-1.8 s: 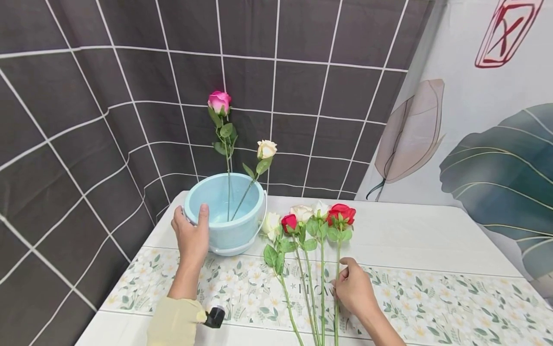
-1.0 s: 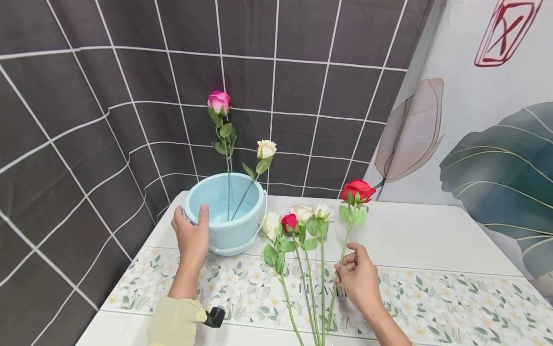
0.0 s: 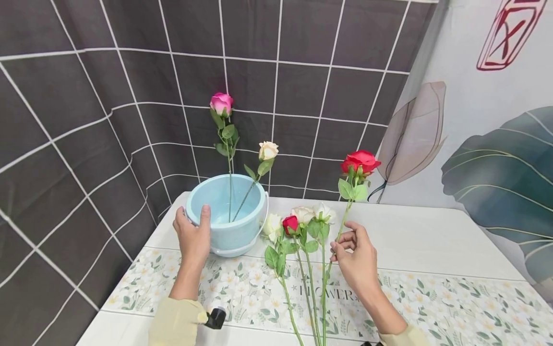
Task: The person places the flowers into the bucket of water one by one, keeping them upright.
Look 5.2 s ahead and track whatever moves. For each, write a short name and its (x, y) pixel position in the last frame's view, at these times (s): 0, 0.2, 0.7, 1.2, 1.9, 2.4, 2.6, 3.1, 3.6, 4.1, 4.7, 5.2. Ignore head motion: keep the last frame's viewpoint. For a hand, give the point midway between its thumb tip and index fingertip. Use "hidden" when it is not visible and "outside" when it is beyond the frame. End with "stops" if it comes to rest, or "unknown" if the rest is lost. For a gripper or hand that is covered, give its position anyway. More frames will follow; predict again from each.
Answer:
large red rose: (347, 211) (344, 207) (337, 193) (332, 178) (322, 157) (313, 151) (310, 145) (300, 140) (289, 135) (287, 132) (281, 140) (278, 145)
right hand: (342, 235) (339, 231) (331, 217) (325, 202) (315, 181) (305, 173) (300, 168) (290, 162) (278, 158) (275, 155) (272, 161) (270, 168)

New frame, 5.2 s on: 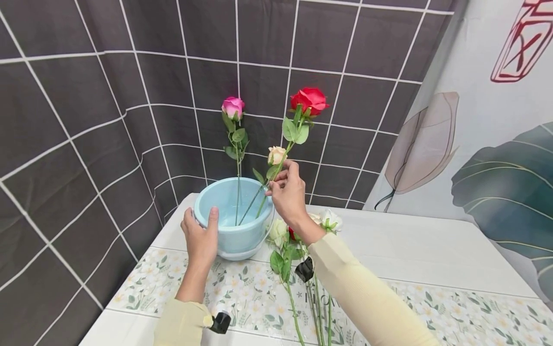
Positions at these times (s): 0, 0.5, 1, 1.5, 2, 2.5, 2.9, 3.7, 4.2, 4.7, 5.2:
large red rose: (288, 150) (281, 154) (280, 158) (269, 192) stops
right hand: (279, 173) (274, 177) (273, 182) (270, 190) (285, 197) (295, 205) (301, 213) (318, 234) (323, 250) (330, 263) (332, 274)

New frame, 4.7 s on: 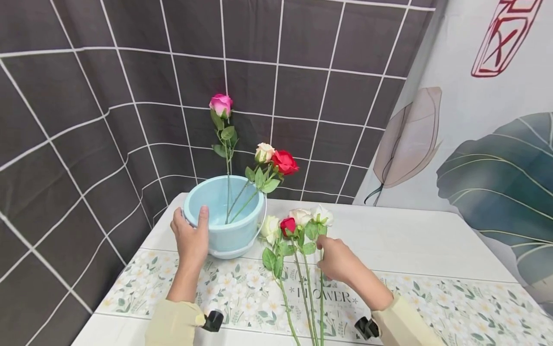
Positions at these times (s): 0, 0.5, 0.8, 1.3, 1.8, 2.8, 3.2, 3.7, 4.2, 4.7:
large white rose: (321, 253) (321, 253) (321, 253) (321, 253) (323, 251) (322, 250) (324, 237) (323, 220) (322, 204) (320, 187)
right hand: (321, 257) (324, 268) (325, 273) (327, 274) (327, 275) (326, 273) (327, 262) (326, 249) (322, 232) (317, 213)

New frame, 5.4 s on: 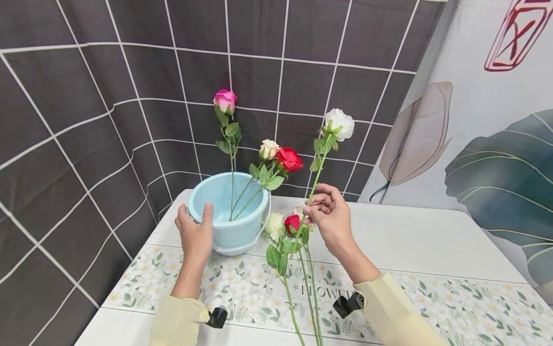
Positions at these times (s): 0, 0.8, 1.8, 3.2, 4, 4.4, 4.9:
large white rose: (319, 173) (309, 160) (304, 147) (285, 146) (272, 148) (260, 188) (263, 189)
right hand: (313, 199) (301, 182) (290, 167) (271, 173) (261, 180) (250, 194) (256, 196)

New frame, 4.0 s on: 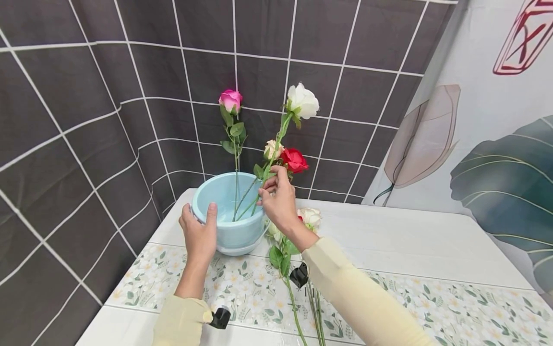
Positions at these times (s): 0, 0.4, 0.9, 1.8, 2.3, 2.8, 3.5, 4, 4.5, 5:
large white rose: (276, 149) (264, 189) (268, 190) (270, 194) stops
right hand: (265, 181) (255, 195) (260, 197) (286, 207) (302, 223) (311, 233) (317, 248) (318, 255) (319, 261) (319, 269)

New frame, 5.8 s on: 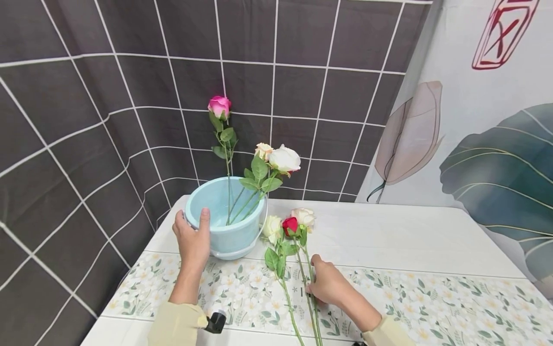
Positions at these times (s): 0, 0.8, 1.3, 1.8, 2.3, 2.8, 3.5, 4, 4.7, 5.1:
large pale cream rose: (308, 260) (308, 260) (309, 260) (308, 258) (310, 253) (315, 241) (324, 223) (327, 210) (327, 192) (328, 182)
right hand: (312, 277) (314, 278) (314, 278) (315, 278) (317, 273) (319, 262) (323, 245) (324, 233) (321, 218) (320, 208)

